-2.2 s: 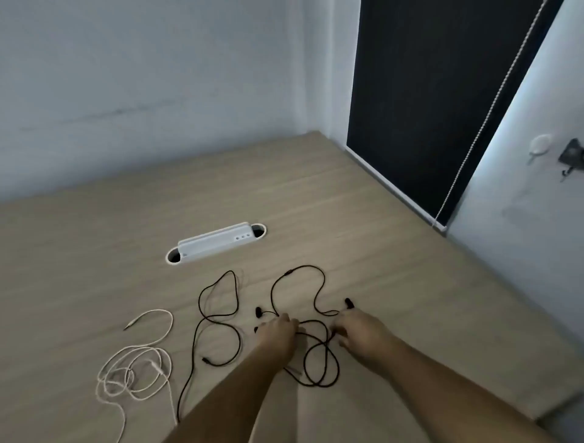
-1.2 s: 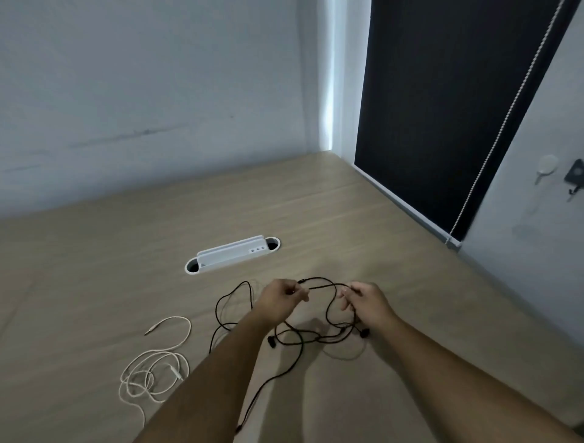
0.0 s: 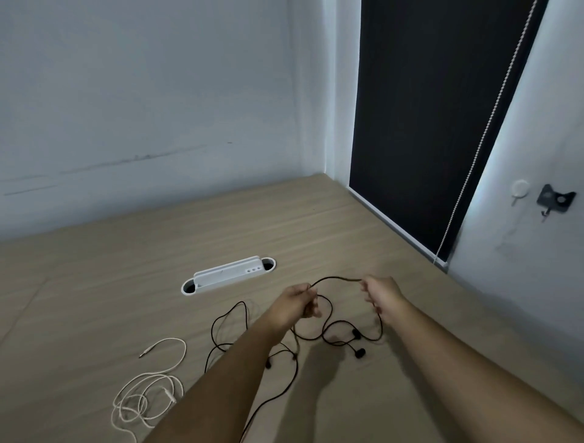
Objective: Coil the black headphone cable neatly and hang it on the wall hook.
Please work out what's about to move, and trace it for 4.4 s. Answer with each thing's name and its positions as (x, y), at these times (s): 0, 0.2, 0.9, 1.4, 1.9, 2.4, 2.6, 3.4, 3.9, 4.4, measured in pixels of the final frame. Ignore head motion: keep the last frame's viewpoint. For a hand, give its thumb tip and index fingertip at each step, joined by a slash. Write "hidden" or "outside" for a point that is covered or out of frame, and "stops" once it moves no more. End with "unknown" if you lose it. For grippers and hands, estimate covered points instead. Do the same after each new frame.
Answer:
black headphone cable: (332, 315) (329, 316) (324, 307) (311, 307) (320, 303) (299, 314) (328, 299) (289, 296) (303, 265) (251, 264)
left hand: (316, 288)/(315, 304) (321, 270)/(318, 287) (290, 236)/(287, 256) (243, 221)/(262, 232) (292, 244)/(286, 269) (242, 229)/(252, 242) (277, 257)/(286, 281) (230, 224)/(246, 234) (279, 246)/(271, 276) (224, 204)/(235, 210)
right hand: (364, 280)/(360, 286) (335, 281)/(323, 262) (314, 249)/(300, 251) (300, 291)/(294, 303) (309, 244)/(302, 250) (293, 318)/(281, 321) (296, 273)/(292, 277) (277, 298)/(271, 313) (294, 236)/(293, 246) (273, 289)/(259, 301)

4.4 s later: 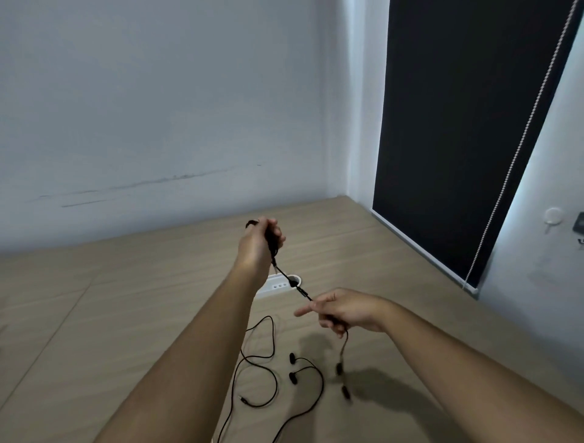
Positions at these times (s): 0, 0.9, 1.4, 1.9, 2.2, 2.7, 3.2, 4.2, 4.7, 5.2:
black headphone cable: (287, 277) (292, 265) (284, 284) (297, 311) (407, 277) (446, 258) outside outside outside outside
left hand: (265, 221)/(276, 226) (279, 228)/(275, 244) (293, 264)/(291, 286) (316, 271)/(295, 301) (408, 248)/(392, 275) (421, 257)/(427, 257) (565, 276)/(569, 282) outside outside outside
right hand: (307, 301)/(294, 313) (314, 284)/(302, 295) (301, 301)/(297, 310) (320, 305)/(316, 299) (406, 286)/(397, 277) (443, 258)/(439, 258) outside outside outside outside

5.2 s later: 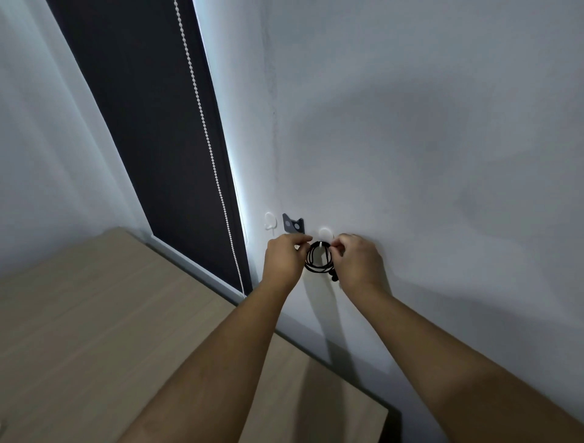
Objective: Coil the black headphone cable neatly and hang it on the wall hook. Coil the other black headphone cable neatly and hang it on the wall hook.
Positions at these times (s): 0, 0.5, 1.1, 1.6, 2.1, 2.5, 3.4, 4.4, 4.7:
black headphone cable: (319, 258) (312, 272) hidden hidden hidden hidden hidden hidden hidden
left hand: (305, 243)/(310, 237) (131, 318)/(140, 316) outside outside outside outside outside unknown
right hand: (333, 246)/(334, 251) (189, 294)/(186, 295) outside outside outside outside outside outside outside

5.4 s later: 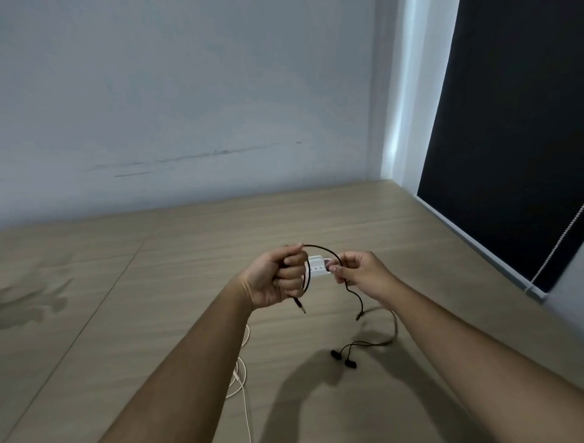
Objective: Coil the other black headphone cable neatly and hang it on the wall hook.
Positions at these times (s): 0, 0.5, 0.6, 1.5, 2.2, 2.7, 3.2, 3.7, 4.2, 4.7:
black headphone cable: (334, 283) (315, 292) (313, 290) (309, 260) (311, 287) (287, 251) (310, 282) (319, 292) (425, 284) (571, 265)
left hand: (310, 245)/(291, 263) (272, 206)/(281, 213) (270, 206)/(282, 211) (272, 201)/(276, 214) (323, 253)/(305, 289) (273, 210)/(280, 217) (315, 273)/(313, 288) (332, 256)/(319, 293) (433, 246)/(418, 272) (546, 255)/(556, 258)
right hand: (329, 269)/(329, 269) (315, 288)/(304, 301) (312, 299)/(301, 310) (325, 284)/(310, 282) (318, 258)/(321, 261) (316, 284)/(302, 288) (318, 274)/(316, 277) (344, 276)/(333, 267) (431, 283)/(429, 282) outside/(581, 255)

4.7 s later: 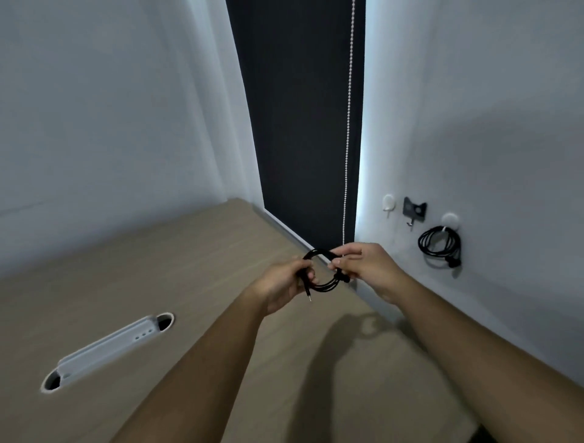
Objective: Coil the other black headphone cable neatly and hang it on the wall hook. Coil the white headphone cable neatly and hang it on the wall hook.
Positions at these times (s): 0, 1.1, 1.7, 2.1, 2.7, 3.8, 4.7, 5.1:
black headphone cable: (320, 271) (406, 232) (406, 228) (406, 236) (412, 233) hidden hidden hidden
left hand: (310, 263)/(313, 267) (396, 222)/(400, 223) (396, 218)/(401, 219) (395, 230)/(399, 232) (379, 232)/(383, 230) outside outside outside
right hand: (334, 263)/(329, 258) (417, 229)/(415, 229) (415, 230)/(418, 226) (415, 238)/(413, 237) (410, 251)/(414, 242) outside outside outside

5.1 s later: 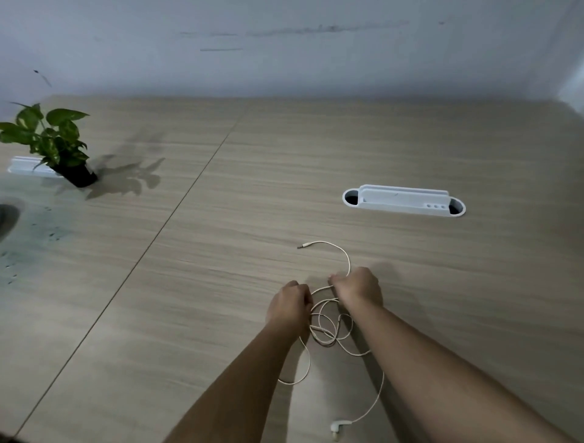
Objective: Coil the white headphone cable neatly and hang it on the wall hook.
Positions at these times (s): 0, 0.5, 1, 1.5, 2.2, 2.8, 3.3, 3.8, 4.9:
white headphone cable: (330, 322) (338, 327) (367, 324) (425, 293) (535, 316) (577, 316) outside outside outside
left hand: (306, 302)/(309, 301) (313, 309)/(312, 307) (338, 260)/(332, 257) (402, 173)/(410, 188) (530, 42)/(550, 68) outside (551, 36)/(566, 75) outside outside
right hand: (331, 277)/(345, 283) (350, 291)/(354, 288) (352, 254)/(350, 247) (446, 143)/(433, 143) (482, 176)/(468, 187) outside outside/(556, 236) outside outside/(552, 260)

